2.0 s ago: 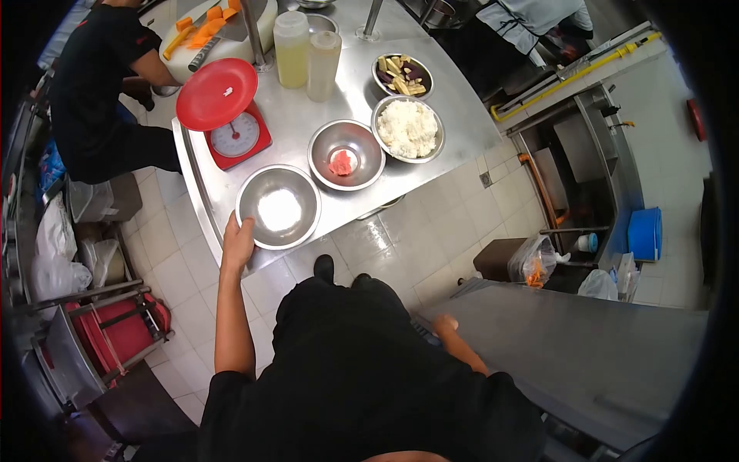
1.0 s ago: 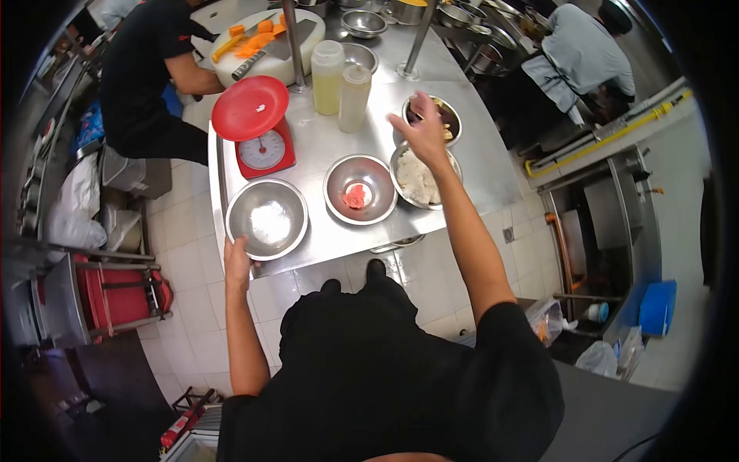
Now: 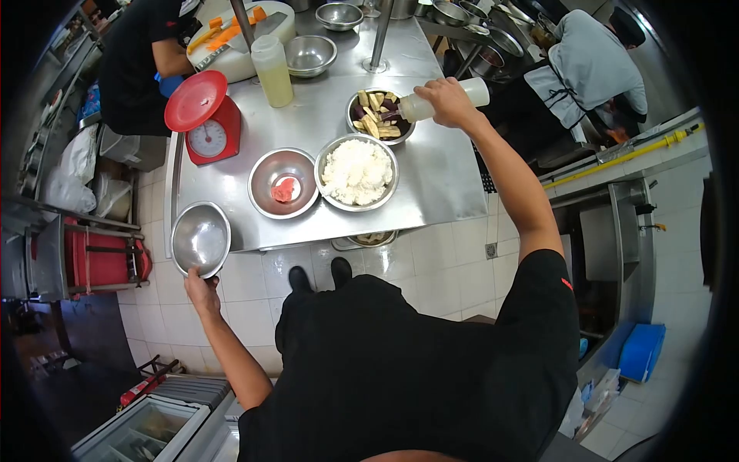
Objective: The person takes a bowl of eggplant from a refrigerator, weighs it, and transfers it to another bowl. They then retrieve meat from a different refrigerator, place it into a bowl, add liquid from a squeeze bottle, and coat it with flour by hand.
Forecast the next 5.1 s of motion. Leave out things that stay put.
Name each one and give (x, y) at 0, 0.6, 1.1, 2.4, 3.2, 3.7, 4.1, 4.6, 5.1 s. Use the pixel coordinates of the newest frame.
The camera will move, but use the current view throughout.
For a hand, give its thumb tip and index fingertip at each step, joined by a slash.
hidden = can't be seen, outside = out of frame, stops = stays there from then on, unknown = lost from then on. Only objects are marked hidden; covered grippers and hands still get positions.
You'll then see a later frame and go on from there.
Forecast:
steel mixing bowl: (201, 240) (209, 243) (210, 238) (208, 246) (185, 264) (194, 254) (216, 243) (257, 250) (546, 261)
squeeze bottle of pale liquid: (445, 99) (442, 84) (453, 96) (276, 102) (276, 102) (276, 102) (276, 102) (276, 102) hidden
steel bowl of cut eggplant: (381, 115) (381, 115) (381, 115) (379, 115) (276, 209) (268, 224) (267, 205) (267, 205) hidden
left hand: (195, 267)/(200, 261) (203, 269)/(203, 262) (202, 264)/(202, 255) (199, 271)/(201, 265) (180, 290)/(182, 285) (183, 278)/(187, 272) (202, 268)/(205, 259) (240, 253)/(251, 240) (548, 253)/(541, 251)
right hand: (438, 106)/(419, 93) (427, 86)/(416, 84) (443, 93)/(430, 86) (403, 106)/(410, 107) (309, 210)/(309, 210) (295, 222)/(299, 224) (315, 183)/(314, 200) (416, 235)/(424, 241) (585, 313)/(587, 312)

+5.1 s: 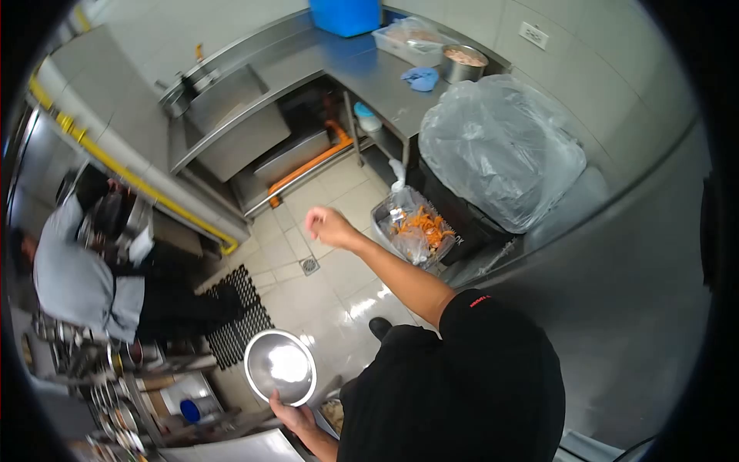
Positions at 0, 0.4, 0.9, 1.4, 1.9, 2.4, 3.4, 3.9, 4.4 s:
steel mixing bowl: (279, 368) (269, 233) (267, 101) (267, 60) (326, 51) (330, 57) (344, 55) (343, 65) (383, 41)
large handful of raw meat: hidden hidden hidden hidden hidden hidden (458, 51) (460, 52) (472, 28)
left hand: (272, 393)/(274, 379) (255, 246)/(260, 242) (251, 108)/(253, 108) (257, 62)/(258, 64) (313, 49)/(316, 50) (317, 54)/(320, 54) (330, 51)/(334, 51) (328, 62)/(331, 61) (369, 32)/(374, 37)
right hand: (312, 232)/(309, 231) (376, 98)/(379, 96) (452, 53)/(458, 53) (464, 70)/(463, 51) (463, 58)/(466, 56) (465, 56)/(469, 54) (454, 55)/(457, 50) (458, 52)/(462, 51) (468, 29)/(470, 27)

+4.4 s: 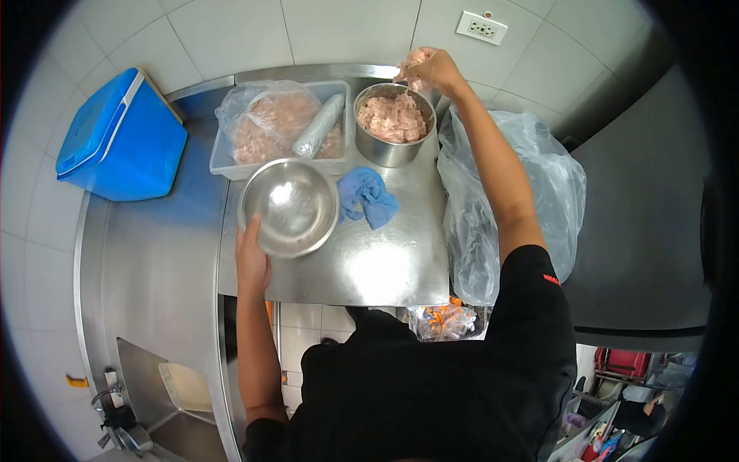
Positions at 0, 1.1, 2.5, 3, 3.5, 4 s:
steel mixing bowl: (289, 208) (418, 225) (610, 422) (606, 452) outside outside
large handful of raw meat: (416, 69) (414, 213) (606, 423) (602, 451) outside outside
left hand: (255, 218)/(259, 208) (376, 213)/(379, 193) (623, 418)/(618, 419) (622, 445)/(618, 444) (613, 454)/(610, 453) (615, 458)/(610, 458)
right hand: (408, 75)/(409, 68) (438, 223)/(417, 194) outside outside outside outside

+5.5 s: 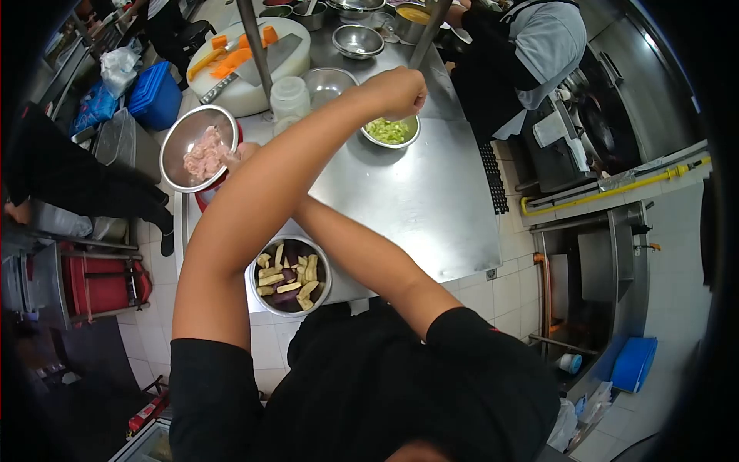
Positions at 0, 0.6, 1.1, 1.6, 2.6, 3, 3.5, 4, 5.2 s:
steel mixing bowl: (200, 148) (199, 149) (199, 149) (199, 149) (544, 211) (563, 260) (564, 285) (571, 293) (567, 301)
large handful of raw meat: (207, 154) (205, 154) (205, 154) (206, 153) (532, 215) (557, 262) (558, 286) (565, 294) (561, 302)
left hand: (412, 108)/(413, 105) (406, 116)/(407, 113) (406, 117)/(404, 113) (145, 167)/(142, 178) (557, 225)/(551, 219) (575, 262)/(575, 265) (578, 285)/(577, 286) (585, 294)/(584, 295) (580, 300)/(579, 302)
right hand: (225, 161)/(236, 173) (397, 251)/(398, 259) (400, 234)/(400, 241) (428, 193)/(428, 207) (625, 307)/(620, 307) (619, 391)/(616, 390) (583, 429)/(581, 433) (574, 434)/(570, 437) (577, 423)/(576, 426)

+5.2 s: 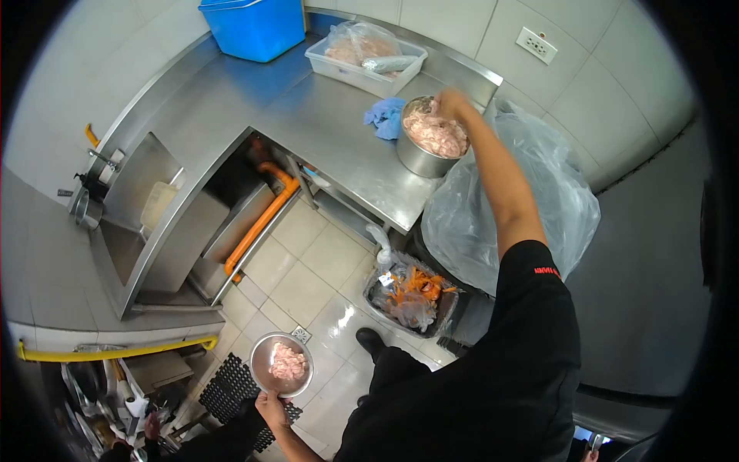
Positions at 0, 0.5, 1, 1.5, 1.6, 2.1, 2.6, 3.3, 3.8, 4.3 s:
steel mixing bowl: (281, 365) (283, 372) (271, 325) (245, 408) (248, 436) outside hidden hidden hidden hidden
large handful of raw meat: (288, 363) (288, 369) (275, 322) (247, 411) (253, 437) outside hidden hidden hidden hidden
small handful of raw meat: (435, 109) (442, 95) (396, 101) (235, 402) (227, 438) outside outside outside outside outside
left hand: (274, 389)/(278, 387) (278, 397)/(280, 394) (261, 350)/(268, 359) (252, 431)/(254, 426) (260, 457)/(261, 452) outside unknown
right hand: (436, 112)/(440, 109) (438, 97)/(441, 99) (394, 97)/(387, 99) (244, 401)/(238, 406) (241, 438)/(234, 440) outside outside outside outside outside

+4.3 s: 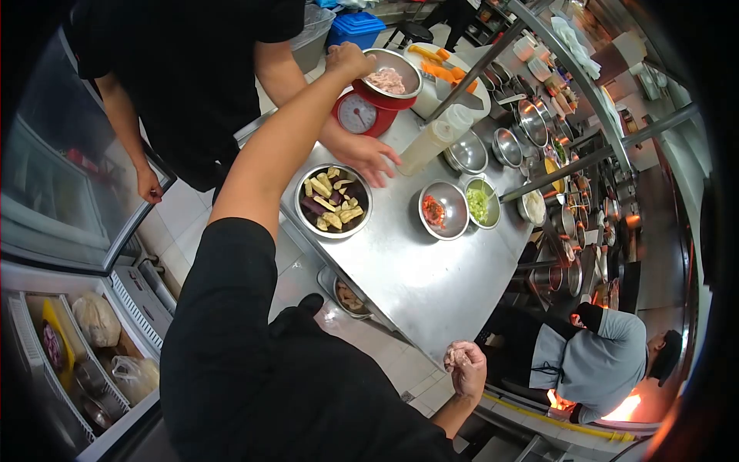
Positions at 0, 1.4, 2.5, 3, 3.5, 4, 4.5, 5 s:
steel mixing bowl: (389, 74) (463, 395) (472, 369) (475, 345) stops
squeeze bottle of pale liquid: (425, 148) (425, 148) (425, 148) (425, 148) (469, 208) (414, 316) (398, 321) (399, 317)
large handful of raw meat: (387, 81) (454, 392) (463, 365) (467, 339) stops
small handful of raw meat: (458, 358) outside hidden hidden hidden hidden hidden hidden
left hand: (373, 59)/(346, 52) (478, 402)/(476, 403) (466, 377)/(454, 381) (494, 250)/(486, 230) (540, 277)/(542, 260) (472, 377)/(480, 353) (461, 374)/(473, 355) (461, 369)/(469, 358)
right hand: (462, 350)/(456, 348) outside (516, 425)/(514, 423) (518, 361)/(509, 352) (502, 330)/(485, 324) (499, 307)/(473, 316) stops

